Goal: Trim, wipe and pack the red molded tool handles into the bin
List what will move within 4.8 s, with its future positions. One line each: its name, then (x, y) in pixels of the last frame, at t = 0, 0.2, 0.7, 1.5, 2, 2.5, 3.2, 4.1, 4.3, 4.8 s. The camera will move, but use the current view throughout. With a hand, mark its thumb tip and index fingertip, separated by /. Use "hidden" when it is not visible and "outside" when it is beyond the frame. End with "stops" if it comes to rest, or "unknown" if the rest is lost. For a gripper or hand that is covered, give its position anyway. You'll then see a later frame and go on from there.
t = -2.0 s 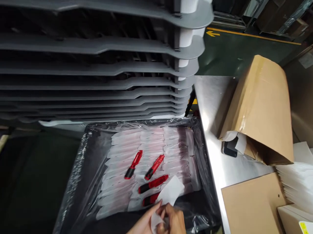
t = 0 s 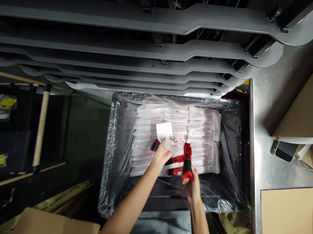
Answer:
red and black tool handle: (187, 162) (194, 177) (195, 161) (184, 135) (180, 135) stops
red and black tool handle: (176, 159) (176, 159) (176, 159) (176, 159) (176, 159) (176, 159) (176, 159) (171, 194) (177, 191) (187, 171)
white foam sleeve: (167, 136) (177, 136) (197, 157) (186, 135) (181, 136) stops
white foam sleeve: hidden hidden hidden (310, 163) (303, 162) (196, 175) (162, 145) (173, 138) (184, 147) (187, 167)
left hand: (167, 138)/(173, 136) (177, 138)/(183, 137) (196, 151)/(202, 151) (197, 153)/(189, 144) (226, 168)/(223, 164) (199, 169)/(201, 177) (166, 147)/(168, 148) (177, 141)/(180, 141) (187, 152)/(191, 149) (193, 164)/(197, 165)
right hand: (193, 161)/(183, 173) (204, 185)/(191, 198) (206, 179)/(183, 187) (310, 168)/outside (295, 178)/(295, 184) (204, 188)/(200, 188) (182, 166)/(181, 170) (167, 218)/outside (178, 204)/(171, 226) (202, 200)/(179, 207)

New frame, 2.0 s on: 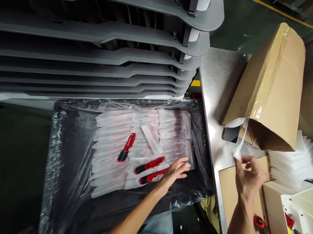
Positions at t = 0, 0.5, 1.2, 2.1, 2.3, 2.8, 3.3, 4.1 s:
red and black tool handle: (150, 165) (150, 165) (150, 165) (131, 202) (138, 197) (156, 176) (157, 159) (158, 139)
white foam sleeve: (241, 143) (159, 179) (117, 155) (132, 145) (146, 154) (149, 175) (149, 159) (149, 140)
left hand: (188, 162)/(189, 160) (169, 171)/(170, 178) (132, 156)/(134, 156) (145, 147)/(149, 146) (154, 156)/(161, 153) (161, 167)/(166, 167) unknown
right hand: (236, 157)/(238, 162) (171, 187)/(168, 189) (151, 172)/(151, 177) (121, 229)/outside (135, 210)/outside (164, 198)/(142, 214) (207, 177)/(205, 173) (192, 186)/(193, 186)

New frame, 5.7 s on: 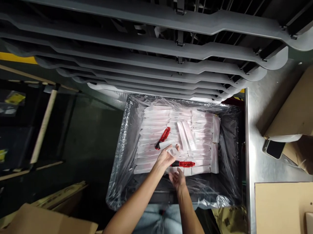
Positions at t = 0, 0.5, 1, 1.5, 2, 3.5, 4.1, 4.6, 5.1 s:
red and black tool handle: (183, 164) (183, 165) (178, 192) (188, 189) (193, 190) (180, 140) stops
white foam sleeve: (169, 148) (164, 143) (177, 142) (187, 149) (188, 162) (180, 140) stops
white foam sleeve: hidden hidden hidden hidden hidden hidden (285, 138) (217, 167) (195, 166)
left hand: (171, 144)/(175, 143) (168, 143)/(171, 143) (182, 148)/(186, 145) (189, 155)/(195, 152) (192, 161)/(197, 158) (189, 161)/(184, 151) (202, 166)/(197, 158) (210, 167)/(213, 178) (199, 167)/(199, 174)
right hand: (175, 167)/(173, 168) (174, 162)/(171, 164) (177, 212)/(168, 223) (185, 201)/(184, 213) (193, 194)/(189, 206) (247, 176)/(242, 173) (293, 140)/(290, 141) (217, 193)/(214, 191) (202, 184)/(199, 179)

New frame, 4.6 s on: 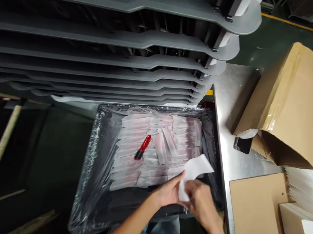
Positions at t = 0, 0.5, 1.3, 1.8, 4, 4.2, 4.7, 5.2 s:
red and black tool handle: (169, 142) (169, 142) (169, 142) (169, 142) (163, 142) (159, 146) (190, 186) (279, 195)
red and black tool handle: (165, 144) (165, 144) (165, 144) (165, 144) (160, 144) (156, 148) (186, 184) (276, 193)
red and black tool handle: (160, 148) (160, 148) (160, 148) (160, 148) (157, 147) (154, 149) (183, 181) (267, 186)
red and black tool handle: (143, 148) (143, 148) (143, 148) (143, 150) (150, 153) (148, 156) (179, 185) (254, 180)
white foam sleeve: (169, 142) (169, 142) (169, 142) (169, 142) (164, 143) (159, 147) (190, 185) (273, 191)
white foam sleeve: (165, 144) (165, 144) (165, 144) (165, 144) (160, 145) (157, 148) (186, 184) (273, 191)
white foam sleeve: (160, 148) (160, 148) (160, 148) (160, 148) (157, 147) (154, 149) (183, 181) (267, 186)
white foam sleeve: (193, 172) (173, 173) (110, 162) (119, 155) (150, 153) (148, 156) (179, 184) (255, 181)
left hand: (186, 173)/(190, 183) (177, 174)/(176, 181) (114, 156)/(119, 153) (123, 151)/(126, 149) (157, 148)/(160, 149) (156, 151)/(158, 154) (177, 200)/(178, 178) (267, 187)/(266, 171)
right hand: (192, 199)/(188, 198) (179, 193)/(176, 187) (140, 160)/(143, 163) (138, 161)/(139, 165) (160, 148)/(164, 147) (156, 150)/(161, 148) (177, 199)/(186, 184) (266, 189)/(265, 184)

